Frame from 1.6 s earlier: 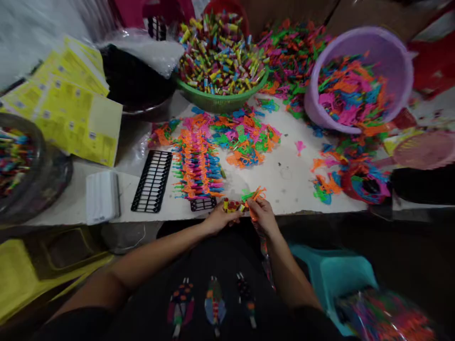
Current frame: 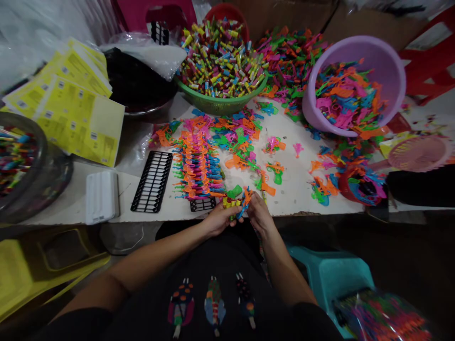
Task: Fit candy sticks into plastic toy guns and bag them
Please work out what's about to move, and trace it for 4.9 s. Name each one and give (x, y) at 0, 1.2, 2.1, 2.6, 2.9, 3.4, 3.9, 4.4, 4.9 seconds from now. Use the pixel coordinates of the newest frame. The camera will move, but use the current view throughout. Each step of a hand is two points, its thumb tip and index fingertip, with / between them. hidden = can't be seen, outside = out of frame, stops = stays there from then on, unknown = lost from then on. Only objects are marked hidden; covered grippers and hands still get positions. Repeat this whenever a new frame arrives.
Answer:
handful of candy sticks: (230, 203) (230, 215) (233, 217) (230, 208) (230, 209) (233, 210) (235, 205) (232, 203) (234, 211)
blue toy gun: (244, 205) (251, 210) (267, 194) stops
green toy gun: (234, 192) (234, 192) (231, 195) (251, 213) (248, 210) (248, 209) (239, 190) stops
green toy gun: (277, 174) (277, 174) (277, 174) (277, 174) (277, 174) (277, 174) (280, 169) (255, 196) (251, 198)
left hand: (243, 207)/(244, 205) (241, 219)/(245, 220) (247, 225)/(242, 218) (245, 213)/(241, 209) (243, 212)/(238, 206) (243, 216)/(243, 209) (247, 206)/(245, 199) (248, 206)/(246, 198) (249, 211)/(249, 204)
right hand: (252, 195)/(245, 194) (249, 201)/(249, 200) (230, 196)/(231, 192) (246, 202)/(246, 206) (243, 201)/(246, 206) (245, 197)/(246, 205) (280, 171)/(284, 171) (254, 200)/(255, 209) (250, 201)/(252, 209)

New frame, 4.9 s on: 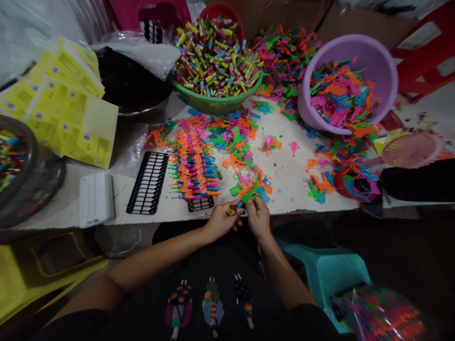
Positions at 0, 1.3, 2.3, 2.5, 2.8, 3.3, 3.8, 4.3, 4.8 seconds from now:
handful of candy sticks: (231, 210) (232, 200) (227, 200) (230, 200) (231, 199) (234, 200) (235, 204) (236, 208) hidden
green toy gun: (247, 197) (293, 182) stops
orange toy gun: hidden (231, 162) (231, 162) (230, 161) (249, 172) (247, 196) (247, 200) (248, 199) hidden
left hand: (246, 210)/(246, 203) (243, 204)/(241, 204) (237, 201)/(235, 201) (238, 201)/(235, 203) (238, 200)/(239, 197) (242, 201)/(242, 199) (244, 211)/(245, 217) (242, 211)/(247, 203) (239, 210)/(239, 195)
right hand: (247, 201)/(249, 208) (247, 191)/(247, 193) (268, 162)/(272, 158) (237, 161)/(241, 159) (262, 174)/(265, 171) (244, 188)/(254, 177) (242, 193)/(251, 179) (243, 192)/(251, 181) (250, 165)/(256, 160)

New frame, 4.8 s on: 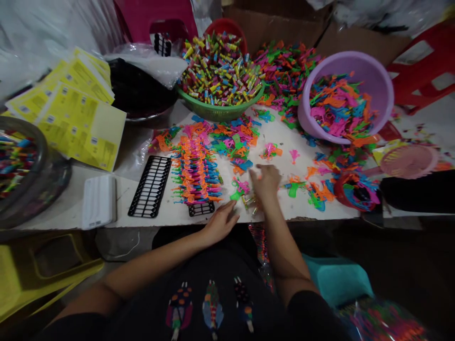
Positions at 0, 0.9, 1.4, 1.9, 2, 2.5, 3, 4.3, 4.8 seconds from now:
blue toy gun: hidden (243, 165) (249, 191) (249, 197) (248, 198) (231, 217) (192, 230) (197, 222) (196, 211)
left hand: (239, 216)/(239, 201) (237, 210)/(239, 205) (237, 209)/(239, 198) (239, 213)/(241, 201) (239, 216)/(242, 203) (217, 228)/(221, 217) (181, 229)/(183, 224) (186, 220)/(189, 215) (185, 215)/(185, 212)
right hand: (250, 171)/(256, 167) (242, 170)/(244, 161) (247, 194)/(248, 203) (245, 202)/(244, 211) (242, 203)/(242, 213) (247, 207)/(249, 204) (244, 193)/(252, 203) (212, 216)/(210, 209) (211, 208)/(212, 208)

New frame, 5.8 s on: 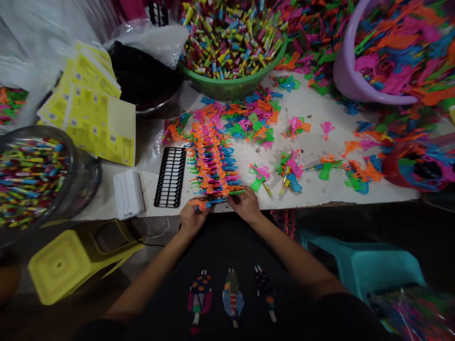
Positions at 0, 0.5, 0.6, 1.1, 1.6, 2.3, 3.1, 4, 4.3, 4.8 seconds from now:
black rack of toy guns: (210, 161) (211, 149) (212, 146) (212, 150) stops
green toy gun: (257, 184) (257, 184) (257, 184) (257, 184) (240, 189) (228, 184) hidden hidden hidden hidden
blue toy gun: (213, 201) (213, 184) hidden hidden hidden hidden hidden hidden hidden hidden
left hand: (208, 204)/(205, 201) (210, 190)/(206, 190) (210, 186)/(206, 187) (221, 205)/(224, 201) (220, 203)/(225, 196) (221, 204)/(226, 197) (213, 205)/(216, 196) (206, 200)/(210, 194) (180, 189)/(183, 183) (150, 150)/(152, 154)
right hand: (230, 194)/(232, 198) (228, 183)/(230, 187) (228, 181)/(229, 184) (270, 183)/(272, 185) (234, 188)/(235, 188) (231, 185)/(236, 189) (278, 170)/(278, 172) (214, 192)/(221, 198) (214, 191)/(220, 195) (220, 195)/(219, 190)

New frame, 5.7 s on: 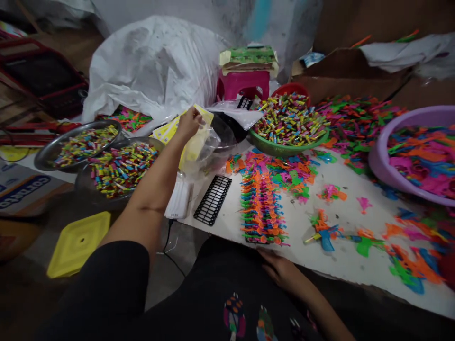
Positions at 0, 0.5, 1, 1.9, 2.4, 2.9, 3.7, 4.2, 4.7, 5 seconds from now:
black rack of toy guns: (262, 207) (262, 207) (262, 207) (262, 207) (262, 207) (262, 207) (261, 213) (259, 245) (258, 243) (259, 225)
clear plastic bag: (205, 150) (249, 164) (261, 154) (274, 157) (271, 153) (286, 109) (258, 161) (266, 170) (262, 187) (263, 187)
left hand: (198, 111)/(197, 111) (292, 89)/(289, 100) (272, 102)/(268, 98) (258, 138)/(256, 132) (249, 134)/(242, 142) (237, 116)/(235, 113) (247, 188)/(247, 185) unknown
right hand: (267, 268)/(256, 253) (274, 208)/(293, 165) (313, 168)/(306, 181) (313, 138)/(312, 136) (303, 138)/(300, 135) (326, 103)/(314, 107) (276, 179)/(272, 177) (283, 191)/(287, 188) (278, 212)/(273, 211) (285, 213)/(283, 212)

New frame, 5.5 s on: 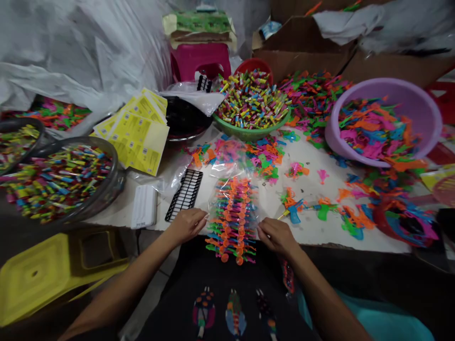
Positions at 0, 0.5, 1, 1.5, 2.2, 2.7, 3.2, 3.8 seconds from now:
black rack of toy guns: (233, 221) (227, 230) (235, 209) (265, 170) (265, 235) (262, 230) outside (295, 302)
clear plastic bag: (233, 197) (227, 223) (236, 202) (278, 149) (278, 247) (272, 238) outside (298, 321)
left hand: (204, 218)/(205, 220) (194, 268)/(188, 275) (196, 202)/(187, 215) (198, 65)/(208, 113) (269, 246)/(273, 231) (251, 192)/(247, 191) (262, 219)/(272, 212) (263, 234)/(269, 226)
right hand: (259, 228)/(260, 234) (257, 277)/(264, 284) (285, 204)/(299, 219) (421, 75)/(399, 118) (338, 260)/(341, 237) (313, 249)/(304, 246) outside (322, 306)/(315, 300)

